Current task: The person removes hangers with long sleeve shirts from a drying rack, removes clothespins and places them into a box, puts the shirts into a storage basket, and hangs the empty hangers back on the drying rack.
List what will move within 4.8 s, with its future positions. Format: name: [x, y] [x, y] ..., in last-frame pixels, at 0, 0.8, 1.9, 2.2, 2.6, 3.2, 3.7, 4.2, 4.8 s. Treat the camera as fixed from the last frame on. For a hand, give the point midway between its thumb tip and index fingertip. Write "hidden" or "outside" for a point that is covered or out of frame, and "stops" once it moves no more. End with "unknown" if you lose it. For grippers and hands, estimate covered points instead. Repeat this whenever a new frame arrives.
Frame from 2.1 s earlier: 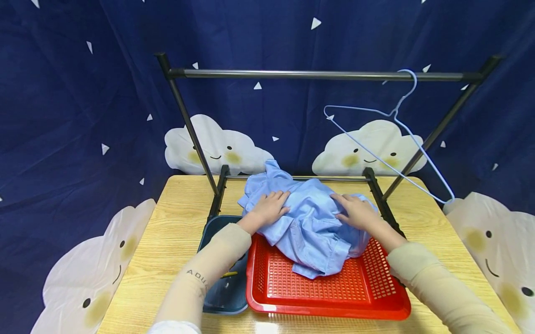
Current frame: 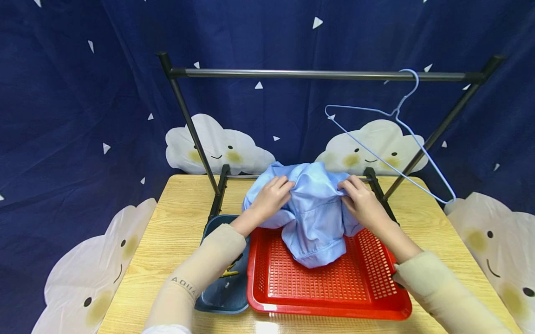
light blue long sleeve shirt: [312, 206] [319, 215] [311, 227] stops
left hand: [294, 188] [301, 202] [303, 240] [302, 244] [301, 249] [306, 235] [303, 200] stops
right hand: [343, 192] [353, 205] [342, 242] [335, 246] [334, 252] [337, 244] [341, 211] [334, 202] [327, 203]

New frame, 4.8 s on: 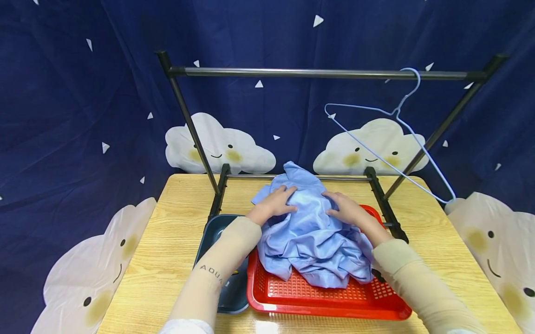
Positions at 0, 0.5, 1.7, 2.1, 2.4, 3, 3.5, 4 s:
light blue long sleeve shirt: [312, 230] [311, 230] [317, 230] [320, 232] [321, 234] [319, 242] [316, 249] [316, 251]
left hand: [299, 197] [301, 197] [307, 199] [313, 211] [314, 222] [311, 236] [303, 240] [301, 243]
right hand: [327, 203] [328, 205] [336, 205] [343, 221] [347, 232] [339, 238] [328, 247] [327, 250]

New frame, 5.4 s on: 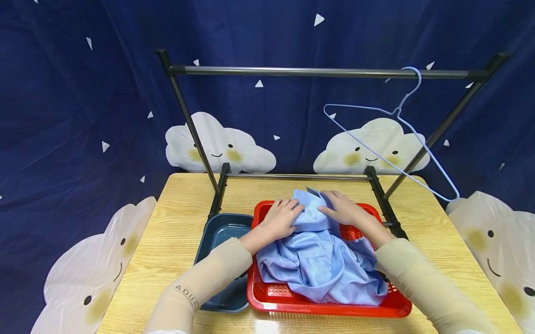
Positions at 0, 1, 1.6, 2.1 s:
left hand: [302, 216] [298, 220] [300, 231] unknown
right hand: [323, 200] [331, 220] [329, 234] unknown

